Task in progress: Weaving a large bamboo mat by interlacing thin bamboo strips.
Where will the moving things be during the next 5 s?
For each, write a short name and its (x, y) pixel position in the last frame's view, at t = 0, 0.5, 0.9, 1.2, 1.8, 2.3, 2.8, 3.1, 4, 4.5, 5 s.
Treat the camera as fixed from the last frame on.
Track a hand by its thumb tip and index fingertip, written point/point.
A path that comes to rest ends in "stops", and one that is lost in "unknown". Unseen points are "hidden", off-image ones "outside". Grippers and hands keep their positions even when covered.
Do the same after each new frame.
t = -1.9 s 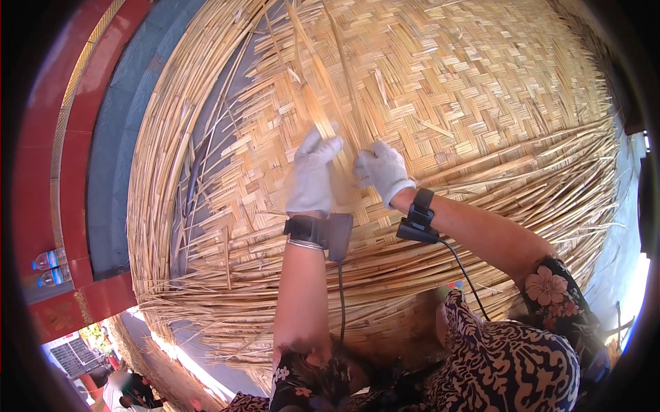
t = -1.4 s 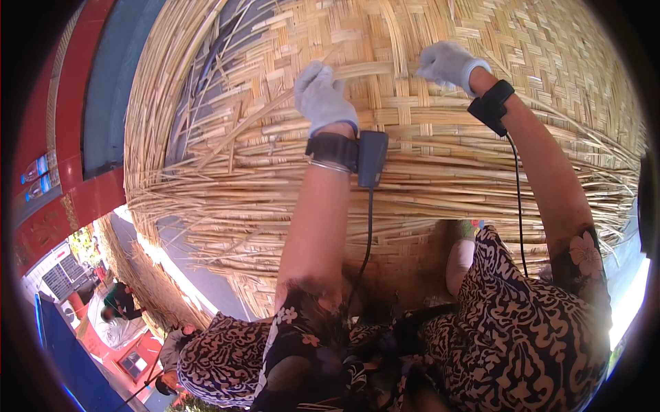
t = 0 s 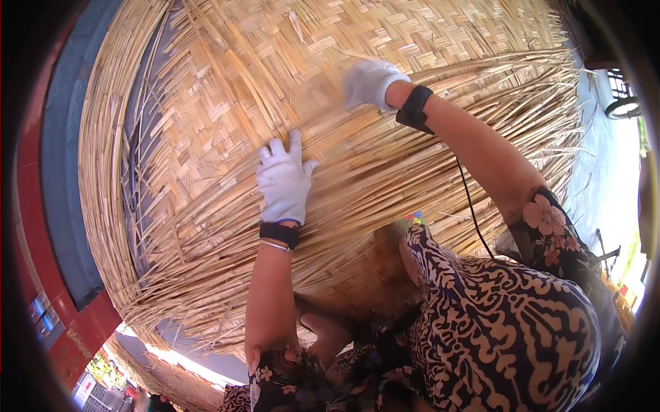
long flat bamboo strip: (322, 117) (348, 134) (348, 134) (348, 134) hidden hidden hidden hidden hidden hidden hidden
long flat bamboo strip: hidden hidden hidden hidden (375, 184) (418, 134) (475, 87) (464, 76) (269, 120) (270, 108) (320, 24)
left hand: (311, 161)/(294, 130) (308, 161)/(293, 130) (355, 210)/(349, 195) (366, 229)/(362, 220) (357, 218)/(350, 207) (199, 229)/(213, 208) (240, 205)/(263, 170) (188, 226)/(197, 201) (205, 166)/(215, 164) (209, 137)/(206, 139) (253, 111)/(242, 116)
right hand: (353, 100)/(361, 88) (394, 84)/(391, 78) (390, 158)/(394, 153) (385, 162)/(387, 155) (396, 161)/(402, 153) (488, 137)/(445, 126) (504, 85)/(481, 81) (509, 47)/(498, 47) (304, 95)/(304, 90) (305, 101)/(314, 90) (311, 18)/(320, 31)

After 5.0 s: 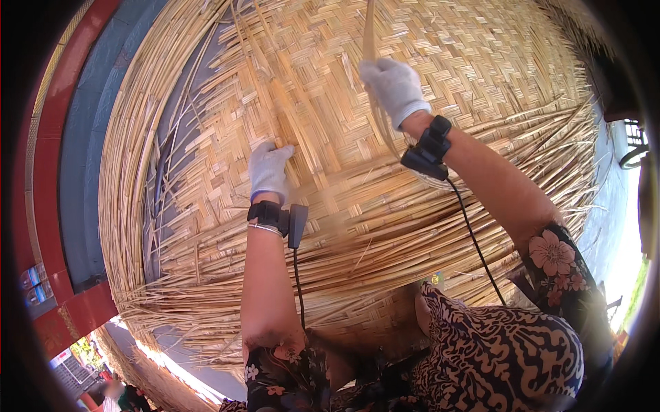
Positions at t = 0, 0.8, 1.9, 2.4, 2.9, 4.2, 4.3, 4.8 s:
long flat bamboo strip: (371, 72) (298, 132) (339, 131) (329, 120) (321, 159) (374, 166) stops
left hand: (293, 148)/(280, 150) (198, 176)/(197, 168) (240, 175)/(237, 172) (255, 161)/(254, 150) (260, 187)/(251, 189) (308, 198)/(309, 181) (341, 207)/(341, 187) (328, 234)/(323, 220)
right hand: (365, 65)/(370, 78) (311, 131)/(319, 124) (364, 130)/(362, 123) (348, 113)/(348, 108) (355, 151)/(357, 143) (397, 185)/(395, 179) (420, 231)/(419, 225) (488, 184)/(468, 180)

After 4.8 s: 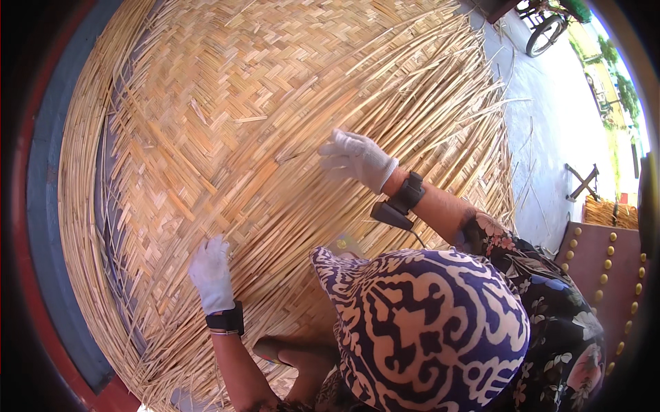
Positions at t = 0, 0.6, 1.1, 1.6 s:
long thin bamboo strip: hidden hidden (334, 182) (332, 166)
left hand: (226, 246)/(220, 236) (282, 256)/(279, 244) (269, 242)/(262, 239) (244, 256)/(240, 255)
right hand: (335, 136)/(323, 143) (381, 128)/(394, 131) (389, 154)/(388, 160) (384, 120)/(368, 120)

